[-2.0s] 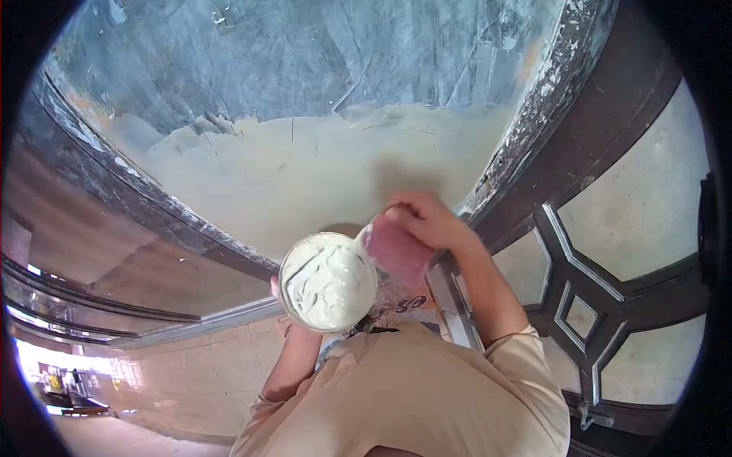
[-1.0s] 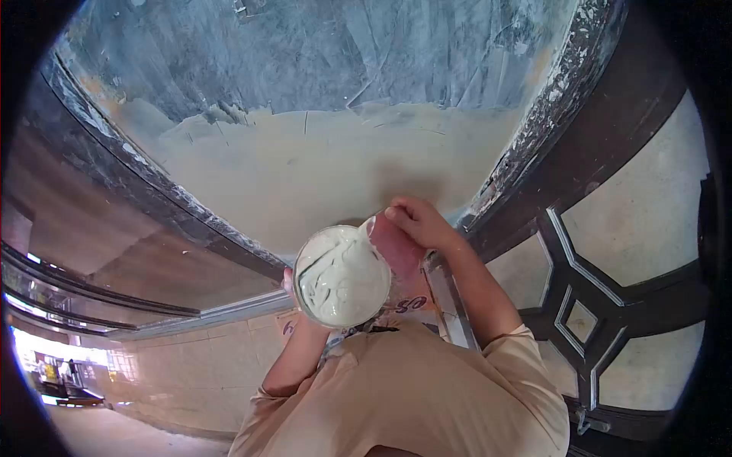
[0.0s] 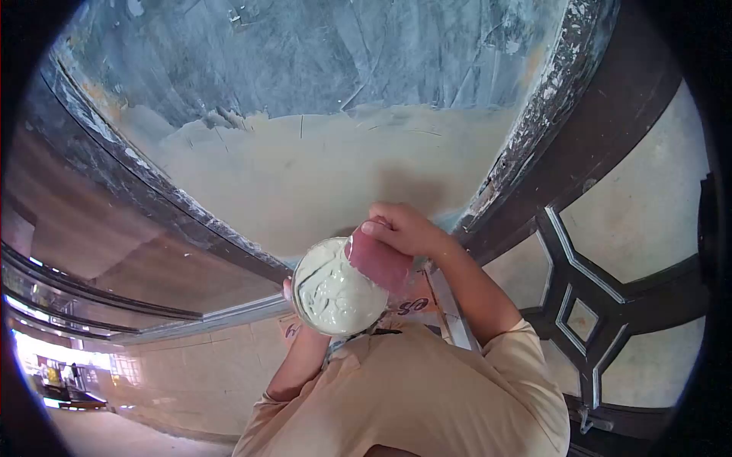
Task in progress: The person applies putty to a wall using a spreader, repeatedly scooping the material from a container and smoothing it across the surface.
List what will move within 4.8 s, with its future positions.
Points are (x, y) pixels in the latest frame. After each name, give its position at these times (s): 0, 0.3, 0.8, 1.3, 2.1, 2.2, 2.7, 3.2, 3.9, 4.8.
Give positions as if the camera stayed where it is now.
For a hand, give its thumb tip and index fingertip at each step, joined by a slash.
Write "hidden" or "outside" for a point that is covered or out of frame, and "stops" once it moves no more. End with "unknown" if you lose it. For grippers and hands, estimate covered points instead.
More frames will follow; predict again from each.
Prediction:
round container of white putty: (339, 287) (327, 288) (327, 277) (333, 277) (370, 280) (373, 278) (386, 274) (375, 274) (334, 279) (349, 275)
red putty spreader: (379, 259) (407, 233) (398, 241) (389, 272) (432, 242) (432, 240) (434, 245) (468, 184) (468, 164) (465, 154)
left hand: (277, 281)/(319, 249) (266, 289)/(309, 250) (266, 282)/(314, 240) (279, 295)/(325, 242) (313, 292)/(356, 243) (317, 296)/(357, 244) (344, 292)/(366, 249) (321, 283)/(360, 242) (278, 286)/(322, 244) (291, 275)/(338, 239)
right hand: (371, 225)/(380, 224) (399, 202)/(403, 207) (387, 205)/(389, 215) (385, 246)/(391, 234) (437, 236)/(439, 222) (440, 233)/(441, 220) (445, 241)/(442, 230) (485, 182)/(476, 183) (475, 162)/(487, 161) (479, 157)/(474, 162)

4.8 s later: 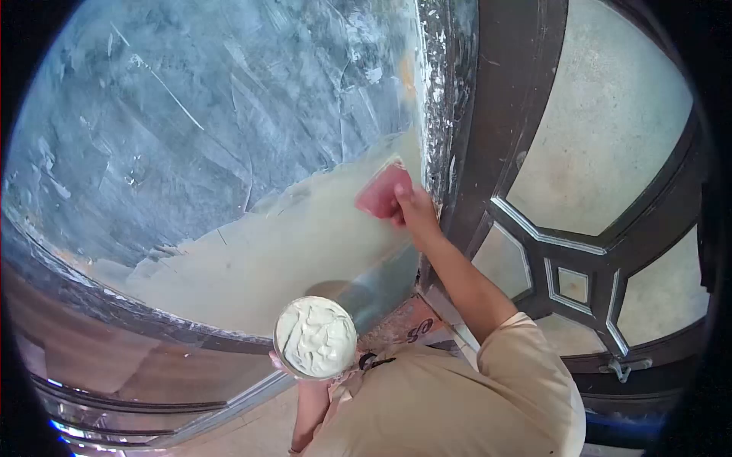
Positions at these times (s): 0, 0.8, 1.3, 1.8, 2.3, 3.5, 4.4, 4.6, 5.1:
round container of white putty: (315, 338) (325, 335) (351, 328) (359, 348) (331, 384) (263, 420) (271, 410) stops
red putty spreader: (384, 190) (405, 208) (406, 254) (391, 250) (292, 235) (314, 348) (122, 280) (139, 289) (152, 225)
left hand: (266, 352)/(295, 310) (276, 350)/(305, 306) (304, 342)/(331, 301) (322, 367)/(341, 326) (288, 406)/(311, 360) (231, 436)/(248, 401) (240, 427)/(252, 398) unknown
right hand: (397, 187)/(396, 192) (420, 206)/(415, 207) (416, 251)/(415, 252) (400, 251)/(399, 246) (314, 242)/(307, 237) (323, 348)/(329, 344) (126, 272)/(117, 262) (141, 284)/(134, 271) (156, 220)/(156, 201)

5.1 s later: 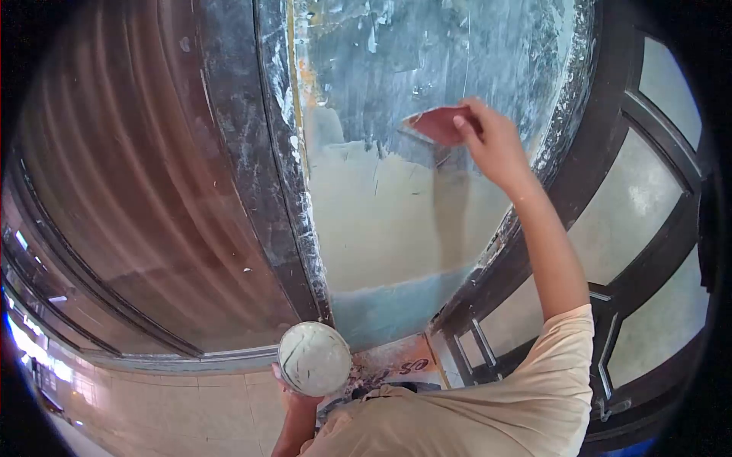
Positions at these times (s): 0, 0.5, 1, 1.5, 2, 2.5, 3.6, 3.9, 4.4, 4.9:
round container of white putty: (315, 359) (337, 342) (348, 332) (338, 341) (322, 346) (310, 347) (301, 350) (304, 345) (312, 336) (340, 318)
red putty spreader: (438, 125) (429, 184) (388, 215) (353, 206) (333, 197) (329, 202) (342, 88) (349, 174) (355, 294) (380, 274)
left hand: (268, 367)/(302, 336) (292, 347)/(326, 314) (305, 343)/(335, 306) (293, 354)/(325, 316) (277, 353)/(312, 321) (265, 354)/(304, 322) (255, 355)/(289, 326) (256, 353)/(291, 325) (263, 341)/(298, 311) (301, 345)/(324, 294)
right hand: (458, 125)/(458, 117) (442, 179)/(442, 173) (401, 220)/(393, 209) (365, 195)/(361, 188) (346, 181)/(338, 168) (338, 194)/(334, 182) (358, 68)/(358, 47) (375, 156)/(375, 135) (369, 291)/(359, 277) (402, 284)/(396, 275)

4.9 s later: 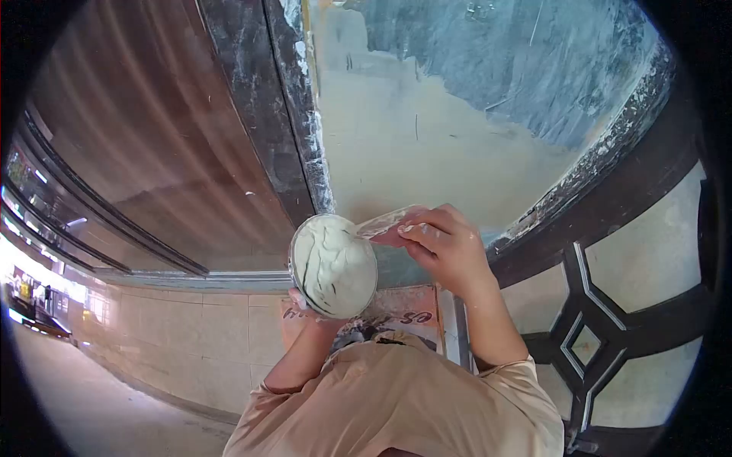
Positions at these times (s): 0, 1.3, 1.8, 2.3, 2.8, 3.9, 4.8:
round container of white putty: (333, 267) (455, 257) (459, 265) (448, 270) (427, 264) (384, 262) (369, 261)
red putty spreader: (388, 226) (512, 233) (518, 243) (488, 270) (487, 233) (494, 109) (446, 95)
left hand: (280, 293)/(322, 234) (429, 250)/(452, 230) (433, 260)/(455, 242) (436, 260)/(449, 243) (416, 262)/(428, 240) (358, 252)/(380, 230) (347, 257)/(371, 240)
right hand: (413, 244)/(407, 232) (522, 227)/(517, 220) (525, 236)/(518, 227) (495, 255)/(484, 245) (497, 226)/(485, 211) (507, 109)/(509, 85) (467, 90)/(463, 62)

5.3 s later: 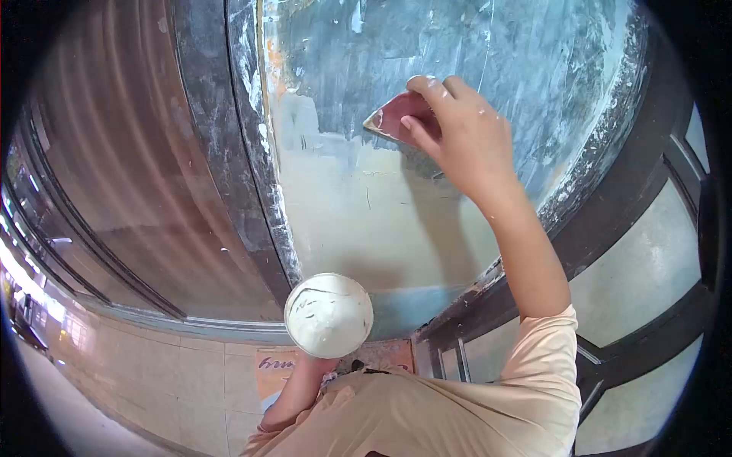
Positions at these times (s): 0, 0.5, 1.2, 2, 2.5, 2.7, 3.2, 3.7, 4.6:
round container of white putty: (328, 315) (325, 313) (327, 313) (328, 311) (329, 312) (325, 313) (315, 317) (303, 318) (287, 319)
red putty spreader: (397, 119) (376, 135) (390, 129) (396, 138) (398, 138) (362, 215) (339, 210) (321, 206) (317, 242)
left hand: (309, 313)/(332, 297) (327, 322)/(336, 300) (314, 314)/(332, 296) (313, 310)/(331, 294) (316, 314)/(333, 297) (327, 327)/(335, 300) (313, 324)/(324, 303) (286, 314)/(306, 297) (281, 331)/(287, 306)
right hand: (413, 127)/(413, 99) (399, 132)/(394, 108) (406, 136)/(407, 112) (408, 153)/(409, 132) (420, 152)/(413, 132) (384, 210)/(373, 196) (360, 203)/(351, 187) (340, 201)/(334, 185) (334, 246)/(326, 231)

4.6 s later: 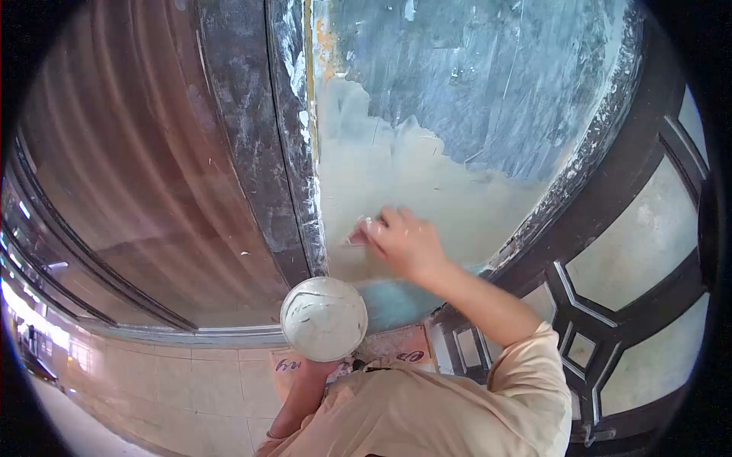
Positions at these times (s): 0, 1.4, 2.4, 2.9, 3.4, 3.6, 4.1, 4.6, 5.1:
round container of white putty: (324, 319) (340, 317) (370, 306) (405, 299) (433, 292) (427, 293) (433, 293) (439, 293) (448, 292)
red putty spreader: (359, 234) (430, 202) (492, 246) (483, 256) (518, 204) (483, 257) (512, 225) (482, 270) (486, 247)
left hand: (320, 332)/(322, 305) (345, 333)/(355, 306) (360, 313)/(379, 296) (392, 298)/(411, 286) (418, 289)/(437, 279) (410, 291)/(431, 283) unknown
right hand: (377, 236)/(369, 222) (447, 202)/(457, 188) (505, 244)/(507, 242) (495, 257)/(493, 257) (526, 215)/(523, 213) (489, 261)/(485, 262) (523, 230)/(518, 227) (493, 271)/(485, 271) (494, 253)/(486, 254)

